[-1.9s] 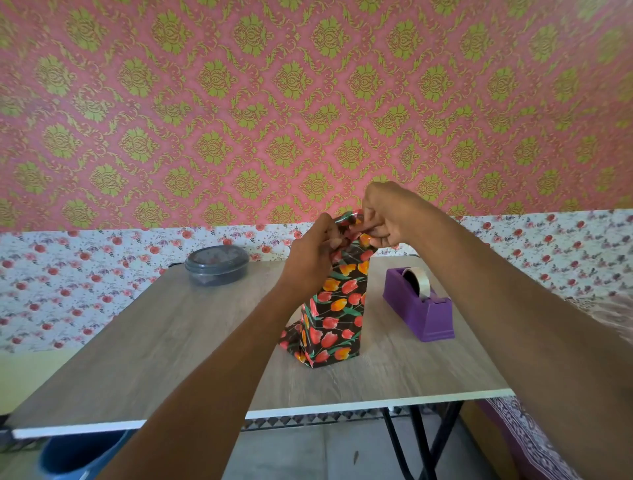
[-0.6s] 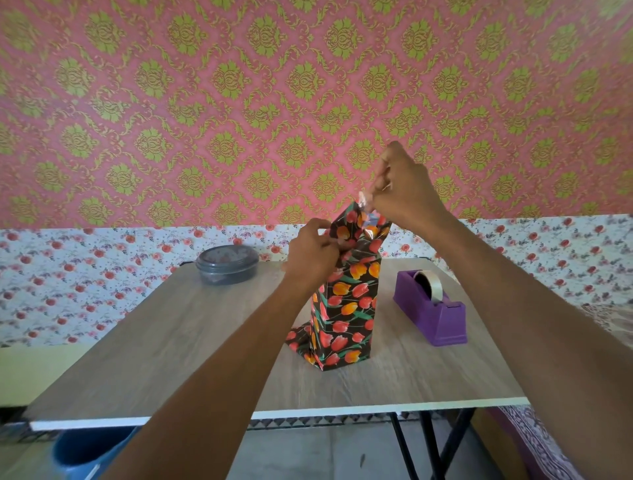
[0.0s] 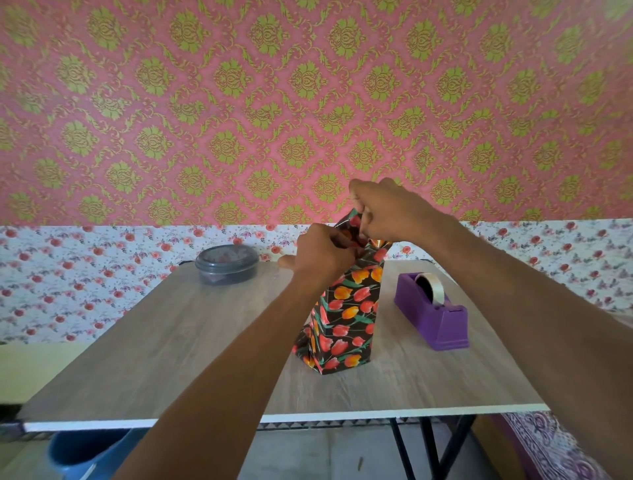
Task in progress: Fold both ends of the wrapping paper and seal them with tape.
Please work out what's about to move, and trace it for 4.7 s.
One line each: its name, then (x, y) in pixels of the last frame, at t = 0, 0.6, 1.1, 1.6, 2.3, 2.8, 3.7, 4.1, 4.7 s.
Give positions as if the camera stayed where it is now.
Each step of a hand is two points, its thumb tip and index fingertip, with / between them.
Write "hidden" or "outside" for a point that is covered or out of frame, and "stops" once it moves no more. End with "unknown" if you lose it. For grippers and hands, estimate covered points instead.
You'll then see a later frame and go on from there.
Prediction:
box wrapped in black tulip-print paper: (347, 304) (347, 305) (347, 305) (347, 307) (347, 306) (347, 305) (344, 301) (333, 300) (340, 297)
left hand: (350, 249)/(355, 250) (360, 252)/(356, 242) (359, 252)/(351, 240) (359, 254)/(351, 238) (363, 251)/(352, 240) (353, 252)/(361, 248) (358, 201)/(356, 233) (365, 211)/(343, 220) (371, 160)/(346, 163)
right hand: (375, 222)/(361, 210) (366, 223)/(356, 209) (367, 227)/(356, 206) (364, 232)/(357, 212) (380, 229)/(380, 181) (362, 230)/(389, 225) (348, 285)/(355, 242) (330, 279)/(348, 234) (340, 285)/(361, 237)

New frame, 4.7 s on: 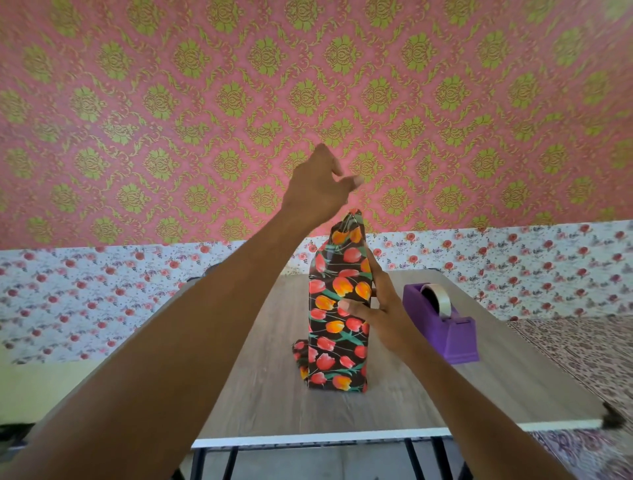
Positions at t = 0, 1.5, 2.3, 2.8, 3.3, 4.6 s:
left hand: (363, 174)/(340, 179) (353, 230)/(331, 241) (338, 261)/(342, 259) (346, 249)/(336, 254) (338, 248)/(335, 248) (366, 223)/(349, 241)
right hand: (338, 301)/(359, 251) (337, 304)/(363, 249) (337, 304)/(368, 247) (335, 306)/(366, 246) (333, 305)/(364, 244) (338, 314)/(351, 252)

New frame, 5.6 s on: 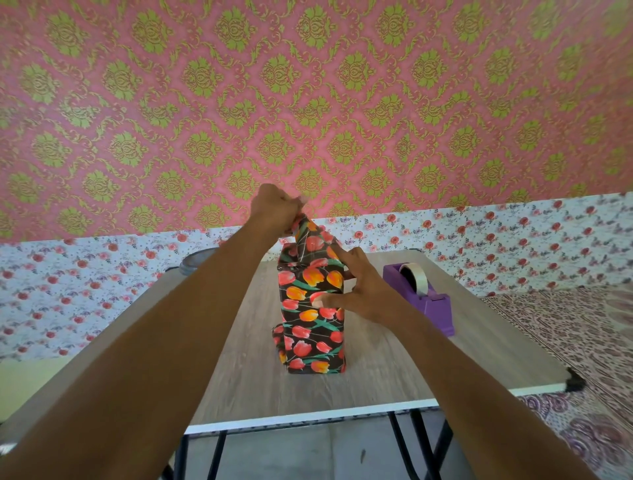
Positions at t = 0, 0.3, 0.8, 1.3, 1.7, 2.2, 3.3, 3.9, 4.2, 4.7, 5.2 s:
left hand: (307, 194)/(293, 211) (288, 227)/(291, 228) (307, 240)/(304, 237) (307, 227)/(282, 245) (309, 246)/(302, 255) (294, 237)/(286, 238) (308, 238)/(302, 262) (282, 248)/(303, 238) (293, 230)/(291, 231) (283, 228)/(288, 214) (294, 238)/(301, 225)
right hand: (315, 295)/(330, 240) (313, 297)/(323, 240) (314, 299)/(321, 242) (311, 299)/(322, 238) (313, 298)/(316, 239) (314, 299)/(311, 238) (318, 296)/(313, 237) (316, 294)/(318, 238) (315, 296)/(317, 237) (314, 296)/(318, 239) (313, 296)/(324, 241)

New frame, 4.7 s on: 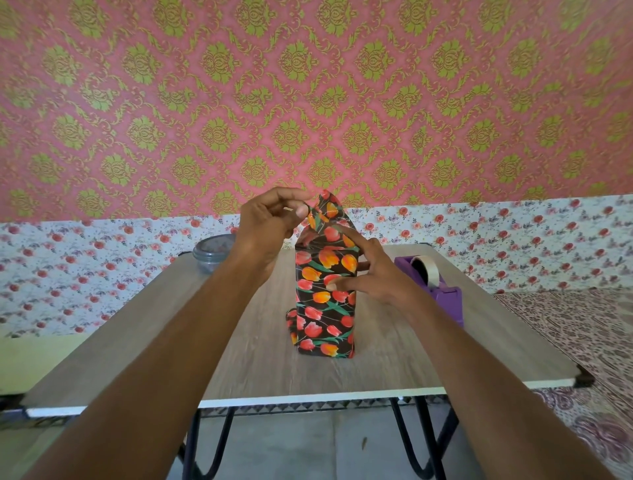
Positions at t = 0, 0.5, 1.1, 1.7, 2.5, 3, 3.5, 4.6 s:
left hand: (302, 213)/(307, 200) (312, 224)/(321, 210) (308, 220)/(319, 222) (329, 223)/(329, 224) (331, 244)/(336, 240) (327, 234)/(329, 239) (336, 202)/(316, 215) (306, 225)/(315, 228)

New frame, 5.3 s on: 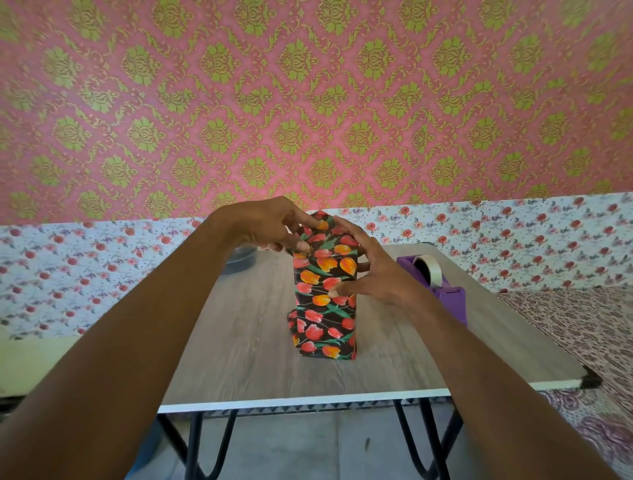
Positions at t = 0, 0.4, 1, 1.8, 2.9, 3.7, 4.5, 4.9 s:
strip of clear tape: hidden hidden hidden hidden hidden (443, 308) (319, 226) (305, 238)
left hand: (309, 247)/(322, 226) (334, 188)/(332, 197) (336, 245)/(341, 229) (331, 248)/(311, 229) (329, 245)/(307, 232) (330, 244)/(313, 231) stops
right hand: (329, 292)/(334, 222) (331, 292)/(338, 222) (331, 291)/(339, 221) (435, 280)/(447, 270) (424, 290)/(446, 288) (442, 319)/(442, 327) (310, 224)/(319, 217) (299, 238)/(313, 235)

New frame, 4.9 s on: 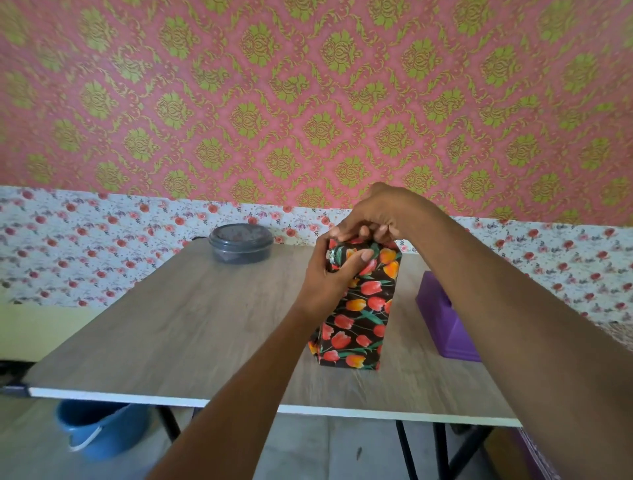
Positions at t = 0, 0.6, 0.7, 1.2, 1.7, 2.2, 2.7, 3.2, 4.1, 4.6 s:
left hand: (371, 248)/(351, 230) (371, 247)/(350, 228) (371, 249)/(351, 231) (369, 248)/(350, 225) (351, 252)/(333, 211) (352, 227)/(352, 234) (341, 215)/(347, 213) (341, 214)/(343, 213) (352, 222)/(353, 208) (349, 222)/(355, 214)
right hand: (335, 237)/(349, 235) (318, 235)/(367, 206) (329, 235)/(373, 216) (351, 231)/(326, 247) (405, 269)/(370, 243) (379, 236)/(380, 252) (373, 225)/(386, 247) (377, 228)/(383, 244) (378, 228)/(374, 217) (375, 226)/(371, 217)

